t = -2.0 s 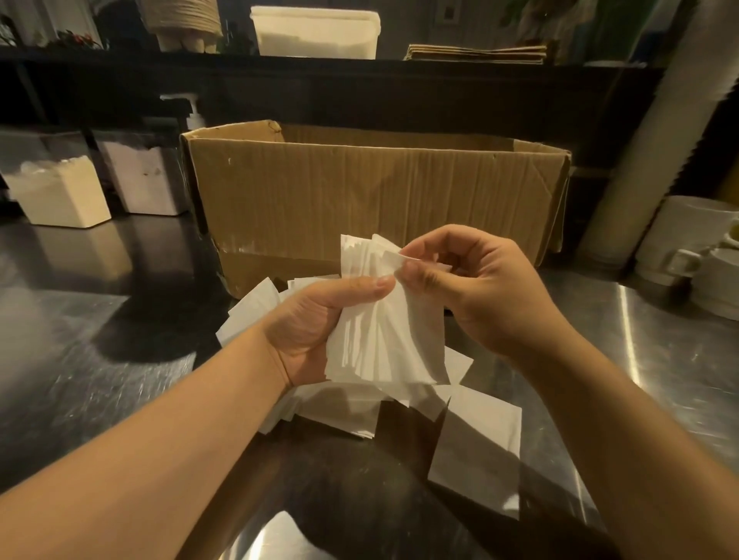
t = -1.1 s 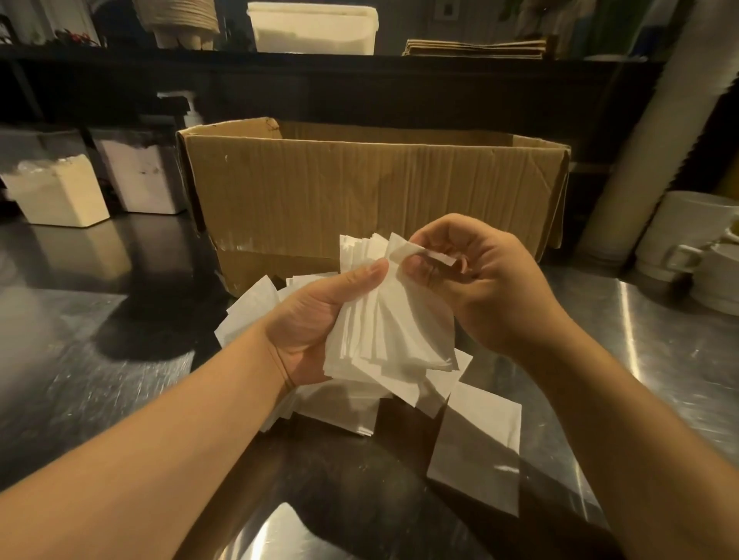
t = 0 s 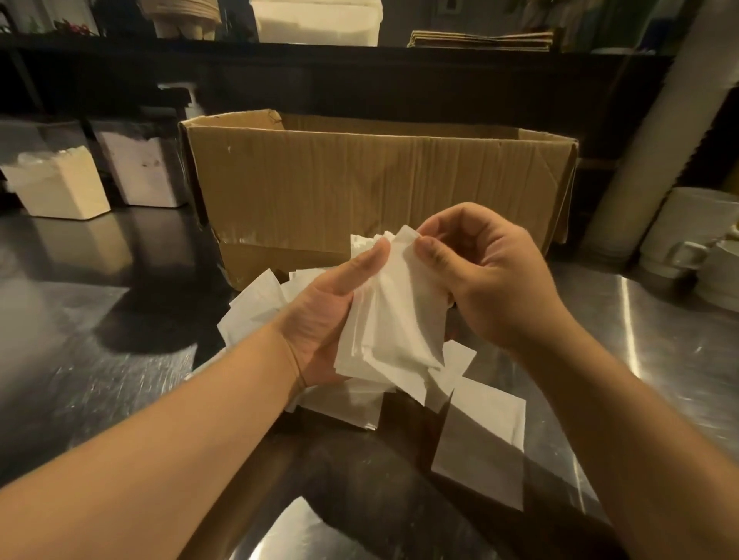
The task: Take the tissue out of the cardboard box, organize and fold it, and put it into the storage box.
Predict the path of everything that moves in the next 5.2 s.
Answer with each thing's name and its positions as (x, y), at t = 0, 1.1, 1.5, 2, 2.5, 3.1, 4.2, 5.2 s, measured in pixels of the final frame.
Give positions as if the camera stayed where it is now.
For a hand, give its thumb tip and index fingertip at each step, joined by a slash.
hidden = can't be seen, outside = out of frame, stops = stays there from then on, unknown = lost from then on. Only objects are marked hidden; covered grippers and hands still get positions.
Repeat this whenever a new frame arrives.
stack of folded white tissues: (379, 314) (350, 261) (369, 295) (377, 300) (369, 288) (379, 293) (428, 376) (478, 351)
white tissue: (406, 318) (370, 291) (386, 283) (384, 285) (375, 276) (385, 279) hidden hidden
white tissue: (450, 369) (450, 369) (450, 369) (450, 369) (426, 368) (486, 412) hidden hidden
white tissue: (480, 441) (480, 441) (480, 441) (480, 441) (480, 441) (484, 465) hidden hidden
left hand: (400, 254)/(439, 261) (349, 237)/(387, 229) (388, 254)/(425, 266) (392, 258)/(425, 261) (376, 258)/(415, 251) (391, 263)/(428, 257) (465, 359)/(491, 350) (461, 382)/(456, 263)
right hand: (418, 241)/(418, 235) (398, 316)/(401, 314) (418, 238)/(424, 248) (436, 237)/(431, 232) (417, 347)/(427, 340) (475, 397)/(467, 370) (444, 351)/(449, 259) (485, 379)/(502, 271)

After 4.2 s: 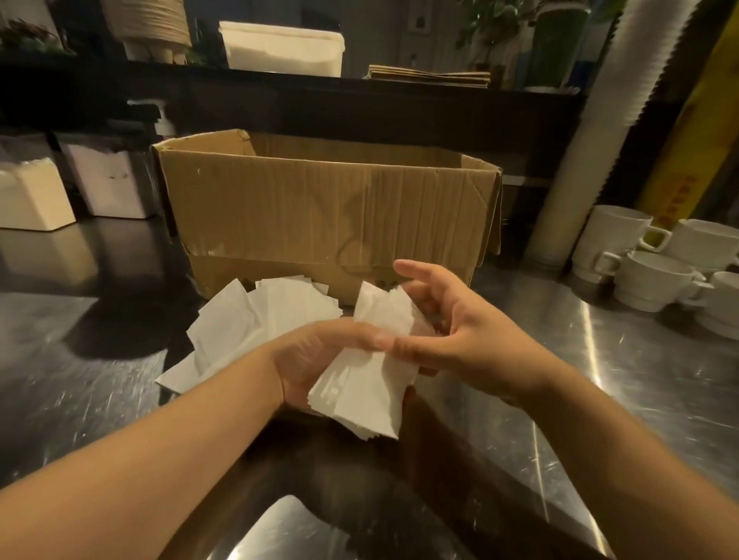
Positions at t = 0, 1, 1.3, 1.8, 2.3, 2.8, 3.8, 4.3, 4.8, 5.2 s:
stack of folded white tissues: (369, 367) (418, 348) (411, 344) (406, 345) (405, 346) (409, 346) (421, 349) (421, 349) (419, 350) (429, 328)
left hand: (392, 350)/(425, 345) (405, 374)/(401, 273) (406, 372)/(398, 280) (406, 368)/(404, 288) (406, 364)/(405, 289) (414, 372)/(411, 293) (417, 369)/(413, 328) (417, 364)/(417, 310) (409, 364)/(412, 328) (415, 350)/(410, 322)
right hand: (382, 346)/(389, 269) (423, 371)/(438, 279) (436, 355)/(450, 301) (448, 346)/(455, 307) (431, 354)/(456, 322) (431, 358)/(434, 317) (440, 361)/(434, 328) (435, 361)/(431, 324) (437, 363)/(435, 328) (461, 334)/(446, 307)

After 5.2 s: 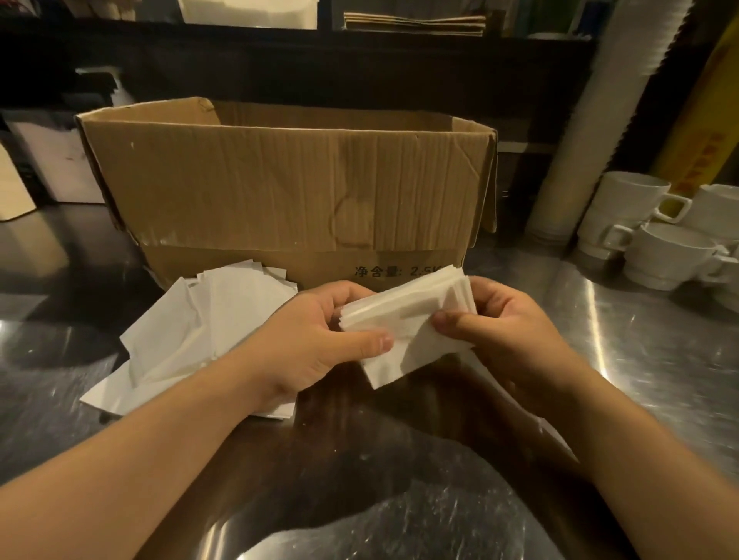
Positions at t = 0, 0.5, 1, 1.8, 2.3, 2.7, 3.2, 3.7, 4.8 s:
stack of folded white tissues: (409, 323) (405, 191) outside outside outside outside outside outside outside
left hand: (392, 349)/(389, 315) (398, 223)/(378, 231) outside outside outside outside outside outside outside
right hand: (445, 331)/(430, 296) (423, 157)/(413, 179) outside outside outside outside outside outside outside

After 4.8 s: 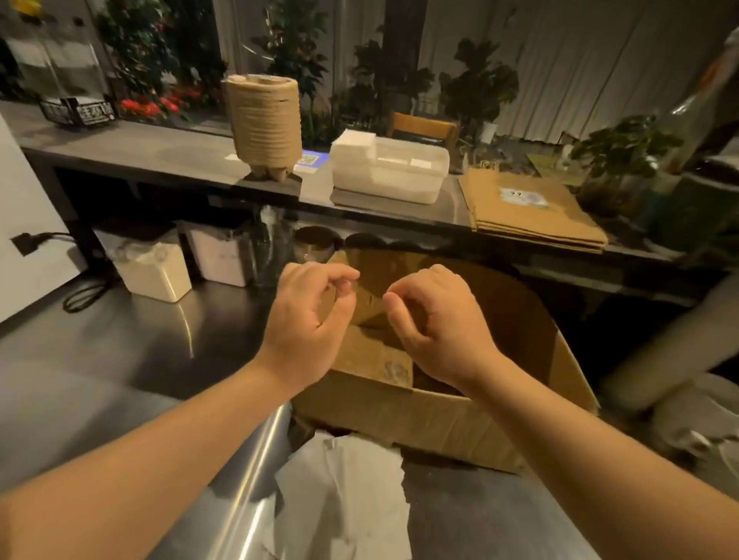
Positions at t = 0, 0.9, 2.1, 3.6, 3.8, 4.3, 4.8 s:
pile of loose white tissues: (343, 502) (382, 552) outside stops
small stack of folded white tissues: hidden hidden (424, 531) (428, 553) (403, 523) (391, 515) (391, 525)
white tissue: hidden hidden hidden hidden hidden (431, 531) (446, 512)
left hand: (346, 288)/(355, 274) (382, 501)/(369, 457) (431, 512)/(433, 502) (441, 545)/(457, 525) (409, 504)/(437, 503) (404, 494)/(424, 505) (406, 512)/(425, 508)
right hand: (385, 294)/(384, 303) (394, 506)/(407, 465) (437, 525)/(430, 512) (450, 525)/(443, 519) (471, 491)/(466, 484) (420, 521)/(432, 504) (446, 497)/(453, 486)

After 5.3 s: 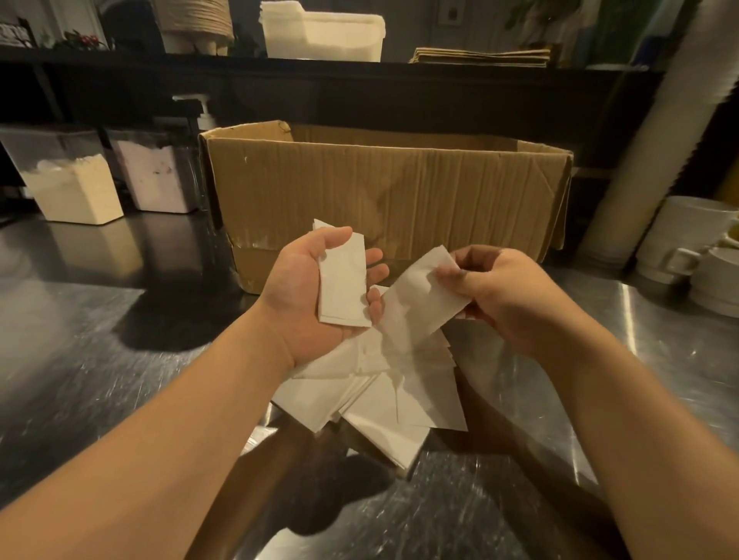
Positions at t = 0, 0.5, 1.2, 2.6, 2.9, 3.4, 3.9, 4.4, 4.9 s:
small stack of folded white tissues: (343, 277) (368, 302) (374, 302) (343, 280) (361, 300) (369, 293) (350, 283) (352, 284) (386, 307)
white tissue: (418, 298) (394, 309) (378, 304) (345, 282) hidden hidden hidden hidden hidden
white tissue: hidden hidden hidden (430, 278) (383, 311) (373, 293) (352, 283) (354, 284) hidden
white tissue: hidden hidden hidden hidden hidden hidden (415, 351) (407, 299) (392, 302)
left hand: (354, 241)/(382, 260) (379, 241)/(431, 272) (394, 263)/(420, 287) (354, 245)/(381, 261) (389, 253)/(434, 284) (383, 255)/(415, 282) (352, 242)/(389, 262) (360, 246)/(393, 264) (384, 239)/(443, 281)
right hand: (434, 270)/(435, 270) (412, 265)/(408, 262) (436, 249)/(430, 252) (432, 267)/(416, 266) (406, 284)/(396, 275) (430, 255)/(427, 251) (424, 381)/(394, 329) (416, 289)/(411, 282) (413, 278)/(405, 258)

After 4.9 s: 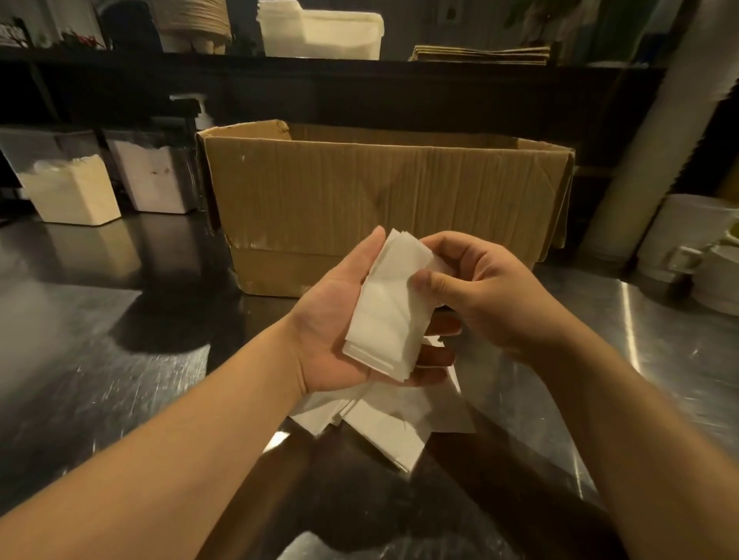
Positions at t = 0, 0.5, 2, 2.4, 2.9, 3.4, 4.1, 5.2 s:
small stack of folded white tissues: (387, 307) (383, 315) (354, 293) (352, 291) (354, 294) (356, 295) (385, 320) (361, 299)
white tissue: (393, 303) (385, 317) (356, 295) (354, 294) (357, 296) (358, 297) hidden hidden
white tissue: hidden hidden (423, 321) (452, 252) (434, 370) (438, 366) (406, 312) (363, 299)
left hand: (385, 238)/(444, 281) (410, 271)/(439, 295) (371, 256)/(397, 274) (368, 252)/(391, 269) (370, 257)/(395, 276) (368, 257)/(395, 275) (398, 252)/(449, 285) (379, 249)/(409, 271)
right hand: (414, 278)/(406, 258) (406, 281)/(399, 253) (412, 296)/(427, 306) (451, 262)/(449, 262) (436, 352)/(452, 334) (427, 350)/(420, 326) (415, 277)/(412, 268) (384, 284)/(386, 274)

